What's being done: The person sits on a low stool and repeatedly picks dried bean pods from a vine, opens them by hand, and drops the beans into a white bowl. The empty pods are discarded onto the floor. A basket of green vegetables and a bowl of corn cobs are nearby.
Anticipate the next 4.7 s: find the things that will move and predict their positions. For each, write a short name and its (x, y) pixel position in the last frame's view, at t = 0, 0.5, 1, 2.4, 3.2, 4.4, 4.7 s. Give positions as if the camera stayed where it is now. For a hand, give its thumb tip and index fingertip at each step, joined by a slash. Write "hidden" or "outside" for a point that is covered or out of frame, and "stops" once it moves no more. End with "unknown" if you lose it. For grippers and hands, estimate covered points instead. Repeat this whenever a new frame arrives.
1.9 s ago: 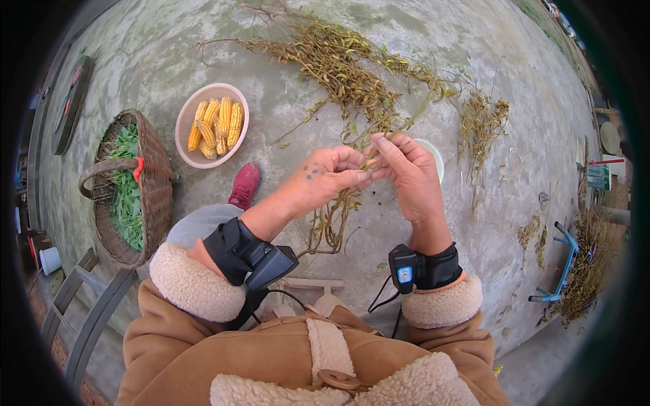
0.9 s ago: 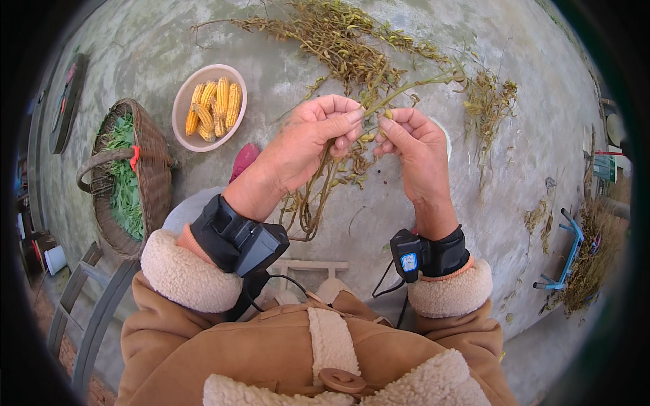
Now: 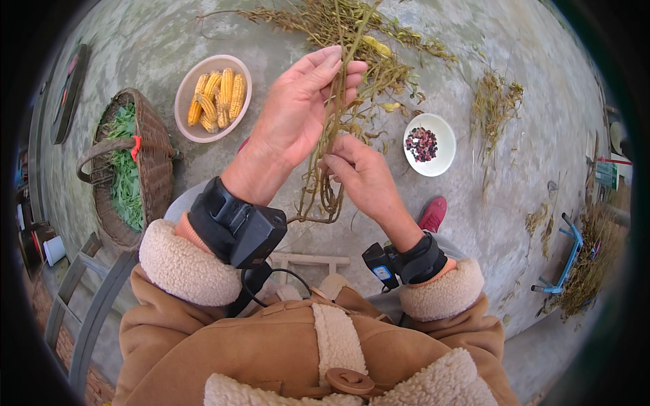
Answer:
dried bean vine with pods: (331, 142) (345, 156) (322, 150) (251, 113) (308, 121) (353, 139) (368, 166)
long stripped bean branch: (347, 59) (400, 73) (433, 89) (484, 142) hidden hidden hidden
left hand: (330, 61)/(343, 52) (358, 116)/(360, 113) (318, 86)/(327, 102) (199, 62)/(206, 69) (261, 76)/(270, 88) (362, 113)/(342, 62) (380, 140)/(387, 104)
right hand: (328, 159)/(332, 155) (353, 144)/(345, 131) (360, 128)/(344, 125) (455, 187)/(443, 178) (387, 135)/(384, 122) (375, 134)/(377, 130) (398, 127)/(392, 122)

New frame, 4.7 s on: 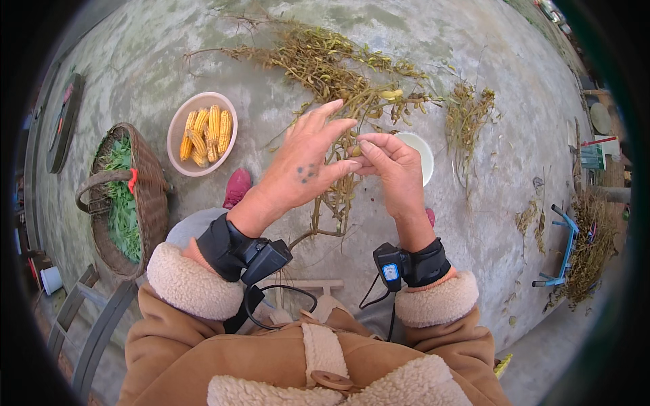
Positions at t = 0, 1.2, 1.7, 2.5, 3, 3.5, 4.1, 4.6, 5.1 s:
dried bean vine with pods: (343, 183) (316, 174) (319, 174) (316, 178) (319, 178) stops
small brownish bean pod: (354, 151) (326, 147) (324, 149) (325, 149) (330, 148) (330, 149) (327, 143) (329, 140) (330, 135)
left hand: (350, 157)/(352, 124) (322, 162)/(324, 155) (320, 159)/(326, 161) (319, 158)/(323, 158) (324, 154)/(330, 159) (324, 154)/(328, 155) (320, 148)/(324, 151) (323, 142)/(326, 147) (324, 138)/(329, 144)
right hand: (366, 144)/(360, 141) (333, 150)/(335, 142) (330, 150)/(328, 150) (332, 145)/(330, 146) (339, 141)/(335, 141) (339, 142)/(336, 144) (332, 147)/(332, 140) (334, 144)/(343, 129) (339, 145)/(340, 133)

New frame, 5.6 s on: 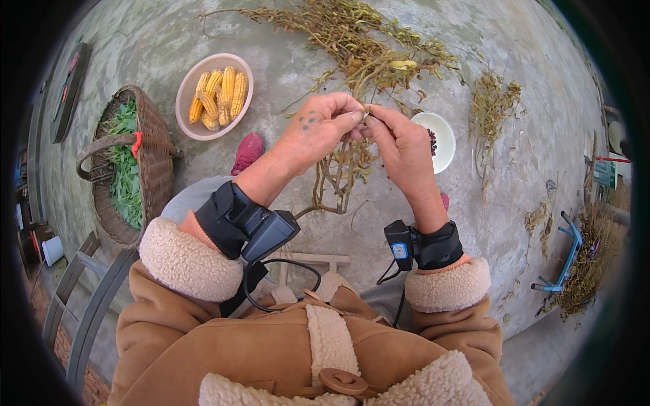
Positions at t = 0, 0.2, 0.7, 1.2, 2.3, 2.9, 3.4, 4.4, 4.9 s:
dried bean vine with pods: (351, 150) (356, 148) (359, 143) (362, 142) (374, 139) (368, 137) (355, 128) (362, 129) (362, 120)
small brownish bean pod: (365, 114) (371, 117) (377, 123) (378, 133) (380, 103) hidden hidden hidden hidden
dry tan bean pod: hidden hidden hidden hidden (422, 152) (411, 154) (383, 138) (372, 123) (379, 127)
plump yellow bean pod: hidden hidden hidden hidden (401, 78) (386, 80) (367, 95) (369, 83) (374, 96)
left hand: (362, 114)/(365, 121) (365, 117)/(367, 122) (369, 118)/(371, 119) (370, 133)/(378, 125) (372, 104)/(365, 88) (377, 100)/(385, 99) (354, 82)/(363, 85) (369, 105)/(366, 103) (373, 118)/(372, 117)
right hand: (372, 122)/(369, 110) (382, 119)/(371, 113) (427, 118)/(422, 113) (418, 105)/(412, 96) (430, 113)/(425, 90) (419, 114)/(412, 91) (378, 145)/(372, 129) (382, 125)/(384, 115) (383, 127)/(381, 120)

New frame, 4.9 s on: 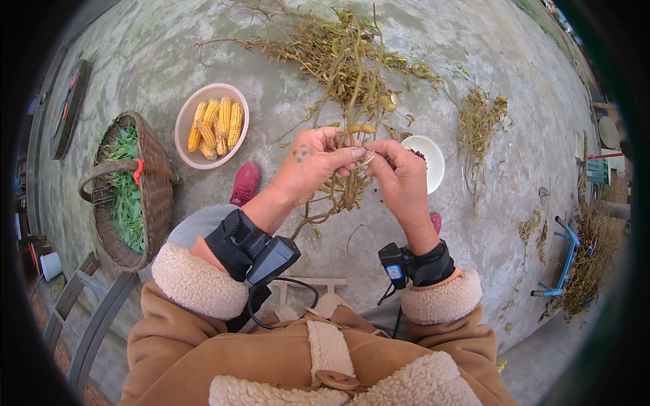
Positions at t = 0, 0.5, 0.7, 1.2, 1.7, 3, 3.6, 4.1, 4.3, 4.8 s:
dried bean vine with pods: (350, 152) (364, 161) (366, 162) (360, 163) (360, 158) (361, 159) (353, 166) (350, 167) (352, 167) (356, 168)
dry tan bean pod: (367, 158) (369, 159) (368, 161) (365, 157) (365, 157) (366, 156) (358, 146) (353, 146) (358, 147) (360, 151)
plump yellow bean pod: (361, 129) (372, 141) (373, 142) (368, 140) (371, 136) (372, 140) (358, 126) (356, 130) (359, 133) (363, 138)
left hand: (360, 150)/(360, 149) (360, 161)/(357, 165) (361, 164)/(360, 168) (360, 155)/(362, 162) (358, 152)/(355, 158) (359, 150)/(352, 151) (351, 142)/(357, 150) (348, 142)/(353, 150) (351, 144)/(359, 149) (355, 147)/(363, 151)
right hand: (371, 158)/(368, 150) (376, 157)/(373, 151) (375, 157)/(374, 153) (371, 155)/(376, 145) (367, 151)/(372, 136) (374, 149)/(385, 129) (370, 152)/(375, 131) (366, 159)/(368, 154) (371, 151)/(373, 145) (373, 149)/(374, 144)

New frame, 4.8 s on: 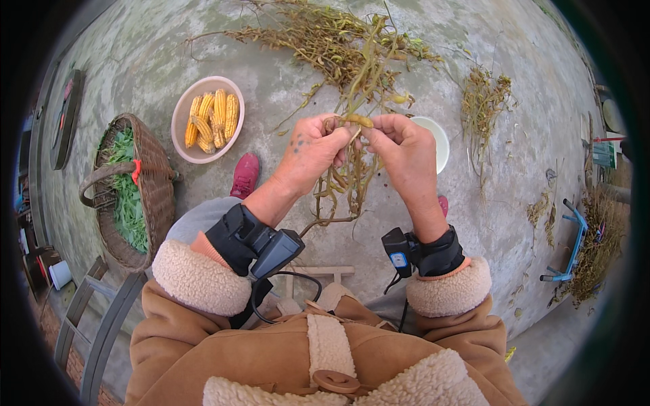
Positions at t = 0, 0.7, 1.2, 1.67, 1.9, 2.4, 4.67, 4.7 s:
dried bean vine with pods: (353, 152) (356, 155) (351, 151) (348, 148) (343, 146) (337, 142) (355, 163) (355, 163)
dry tan bean pod: (356, 134) (361, 141) (352, 134) (342, 130) (334, 125) hidden hidden hidden
plump yellow bean pod: (359, 120) (364, 127) (356, 118) (348, 114) (336, 107) (332, 98) (367, 132) (367, 131)
left hand: (350, 130)/(359, 134) (355, 134)/(365, 136) (354, 124)/(361, 126) (345, 120)/(353, 121) (336, 114)/(342, 110) (329, 104)/(331, 98) (361, 140)/(366, 146) (361, 140)/(365, 145)
right hand: (370, 131)/(371, 127) (376, 133)/(371, 130) (369, 136)/(366, 126) (397, 115)/(387, 112) (410, 113)/(401, 111) (423, 118)/(420, 117) (374, 131)/(369, 122) (374, 130)/(369, 123)

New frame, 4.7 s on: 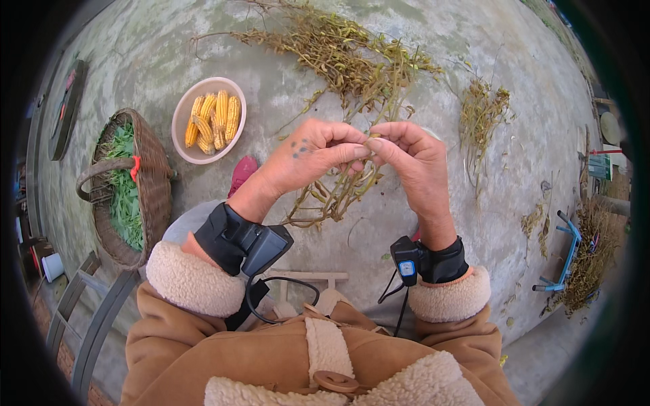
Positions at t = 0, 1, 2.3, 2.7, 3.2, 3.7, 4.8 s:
left hand: (364, 148)/(368, 154) (362, 149)/(371, 155) (357, 144)/(357, 155) (359, 141)/(364, 152) (365, 141)/(369, 146) (358, 138)/(361, 141) (354, 134)/(360, 136)
right hand: (378, 139)/(373, 133) (375, 142)/(375, 139) (379, 136)/(375, 133) (376, 138)/(376, 132) (382, 135)/(375, 127) (389, 135)/(385, 123) (371, 144)/(368, 134)

